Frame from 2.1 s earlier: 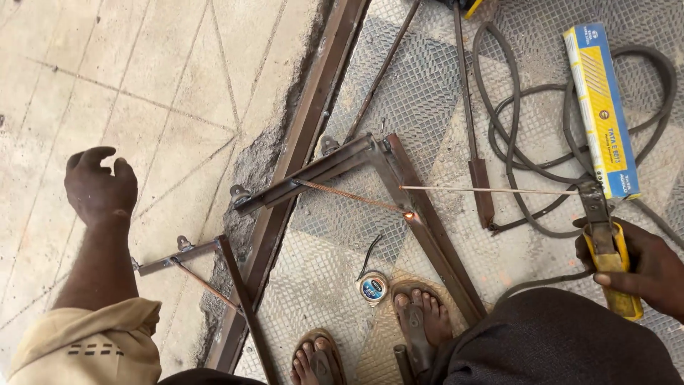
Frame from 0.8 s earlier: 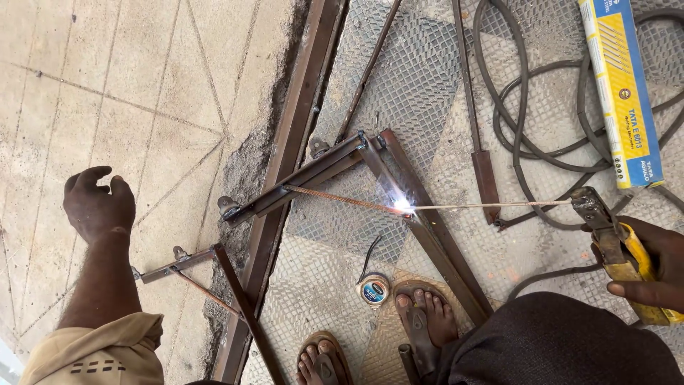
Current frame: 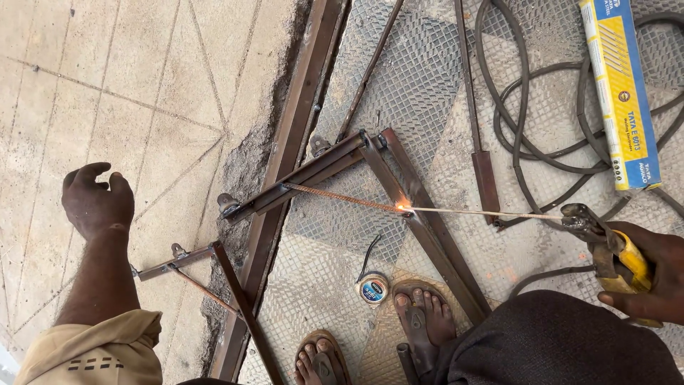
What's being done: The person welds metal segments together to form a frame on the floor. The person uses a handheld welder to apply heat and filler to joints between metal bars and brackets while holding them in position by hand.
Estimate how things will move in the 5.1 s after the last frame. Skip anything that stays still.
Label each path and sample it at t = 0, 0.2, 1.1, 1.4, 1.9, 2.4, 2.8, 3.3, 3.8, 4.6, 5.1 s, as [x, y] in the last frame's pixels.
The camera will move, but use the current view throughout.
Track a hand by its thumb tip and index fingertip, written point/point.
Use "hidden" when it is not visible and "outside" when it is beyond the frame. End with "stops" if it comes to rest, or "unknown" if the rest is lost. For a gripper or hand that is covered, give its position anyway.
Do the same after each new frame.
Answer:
yellow electrode holder with welding rod: [619, 260] [618, 262] [617, 256] [610, 260] [604, 262] [604, 262] [605, 256] [468, 223] [432, 224] [439, 216] [422, 259]
left hand: [116, 177]/[108, 171] [116, 178]/[109, 172] [113, 181]/[105, 175] [111, 182]/[104, 176] [109, 181]/[103, 174] [111, 180]/[103, 173] [110, 180]/[103, 173] [144, 170]/[141, 155] [234, 173]/[241, 150] [224, 151]/[224, 129] [414, 331]/[399, 286]
right hand: [599, 296]/[592, 239] [600, 300]/[591, 240] [598, 296]/[592, 235] [597, 299]/[583, 240] [594, 301]/[576, 245] [594, 298]/[574, 244] [593, 291]/[578, 238] [460, 251]/[459, 216] [419, 240]/[421, 212] [428, 229]/[426, 207] [427, 292]/[414, 223]

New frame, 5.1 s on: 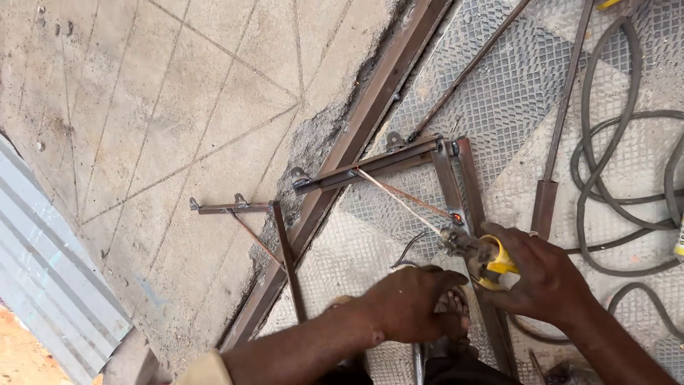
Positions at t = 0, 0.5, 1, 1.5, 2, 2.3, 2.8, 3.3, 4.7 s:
yellow electrode holder with welding rod: [486, 255] [489, 270] [476, 292] [496, 267] [497, 265] [504, 280] [498, 269] [500, 266] [502, 263]
left hand: [466, 319]/[458, 273] [476, 299]/[463, 281] [482, 362]/[442, 327] [531, 366]/[464, 310] [536, 368]/[468, 313] [541, 374]/[472, 313] [534, 367]/[467, 311] [540, 368]/[471, 312] [550, 373]/[480, 313]
right hand: [481, 286]/[492, 218] [467, 275]/[480, 250] [449, 314]/[477, 268] [467, 277]/[481, 255] [469, 278]/[482, 249] [494, 260]/[480, 257] [471, 279]/[484, 252] [474, 273]/[486, 251] [479, 270]/[488, 243]

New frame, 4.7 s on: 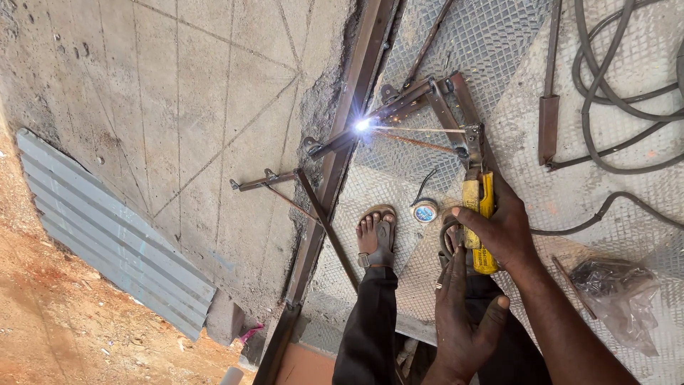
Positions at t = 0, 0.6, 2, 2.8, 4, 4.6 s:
yellow electrode holder with welding rod: [479, 200] [480, 199] [475, 197] [478, 196] [616, 214] outside
left hand: [510, 294]/[460, 249] [512, 295]/[462, 249] [511, 293]/[461, 252] [512, 296]/[463, 251] [454, 271]/[429, 246] [465, 266]/[443, 248]
right hand: [457, 211]/[467, 182] [459, 210]/[468, 182] [455, 208]/[464, 178] [457, 207]/[465, 176] [596, 228]/[599, 200] outside

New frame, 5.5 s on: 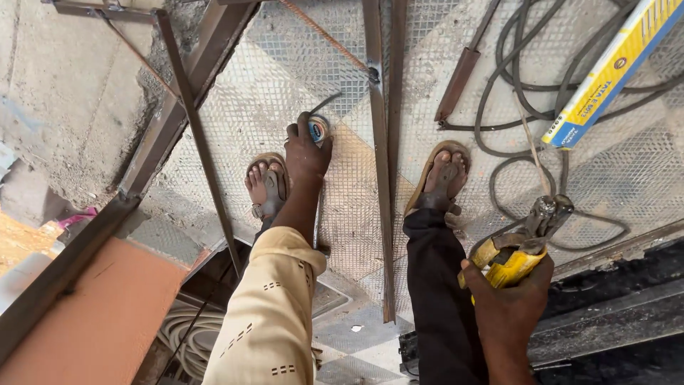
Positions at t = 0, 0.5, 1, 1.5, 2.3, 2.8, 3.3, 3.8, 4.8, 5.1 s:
yellow electrode holder with welding rod: [513, 252] [517, 272] [527, 266] [525, 266] [511, 262] [531, 276] [526, 285] [502, 279] [512, 83] [508, 61]
L-shaped steel frame with brace and tabs: [374, 77] [374, 77] [388, 94] [389, 92] [228, 199] [267, 190] [319, 156] [319, 140] [313, 133] [313, 133]
small round tape measure: [316, 129] [321, 157] stops
left hand: [332, 142]/[306, 115] [381, 181]/[361, 169] [404, 179]/[387, 180] [406, 179]/[387, 179] [323, 242]/[327, 261] [345, 249]/[335, 257] [356, 232]/[346, 237] [345, 208]/[338, 204] [440, 303]/[426, 276] [432, 283]/[418, 263]
right hand: [464, 264]/[518, 245] [459, 283]/[515, 262] [476, 278]/[523, 261] [478, 278]/[523, 257] [469, 275]/[514, 249] [485, 288]/[530, 265] [478, 296]/[527, 268] [460, 296]/[502, 268] [499, 118]/[516, 60] [489, 82]/[508, 30]

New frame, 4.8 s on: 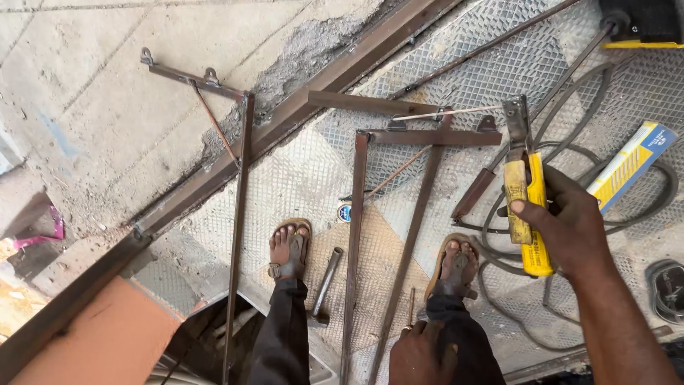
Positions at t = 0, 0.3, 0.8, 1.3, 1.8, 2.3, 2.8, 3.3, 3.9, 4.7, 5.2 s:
yellow electrode holder with welding rod: [527, 190] [525, 176] [530, 166] [530, 162] [532, 162] [533, 160] [532, 159] [531, 158] stops
left hand: [453, 358]/[439, 333] [448, 338]/[434, 320] [451, 334]/[439, 317] [451, 331]/[439, 317] unknown
right hand: [519, 213]/[528, 175] [513, 187]/[524, 155] [515, 177]/[523, 151] [520, 173]/[532, 145] [522, 168]/[533, 142] [522, 168]/[535, 143] [521, 168]/[536, 140] [519, 166]/[537, 136] [520, 167]/[535, 139] [515, 166]/[533, 140] [521, 163]/[529, 130]

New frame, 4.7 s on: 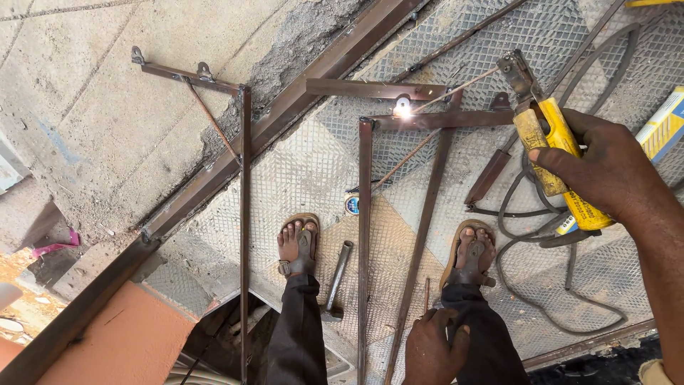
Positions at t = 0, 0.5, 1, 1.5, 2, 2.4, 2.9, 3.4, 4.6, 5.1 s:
yellow electrode holder with welding rod: [547, 144] [554, 143] [680, 159] [668, 154] [666, 152] [669, 154] [670, 152] [668, 149] stops
right hand: [535, 157]/[555, 126] [542, 153]/[551, 116] [670, 159]/[666, 140] [657, 152]/[666, 136] [655, 152]/[662, 139] [658, 150]/[666, 135] [659, 149]/[664, 136] [655, 148]/[662, 135] [649, 149]/[665, 137] [647, 150]/[664, 139]

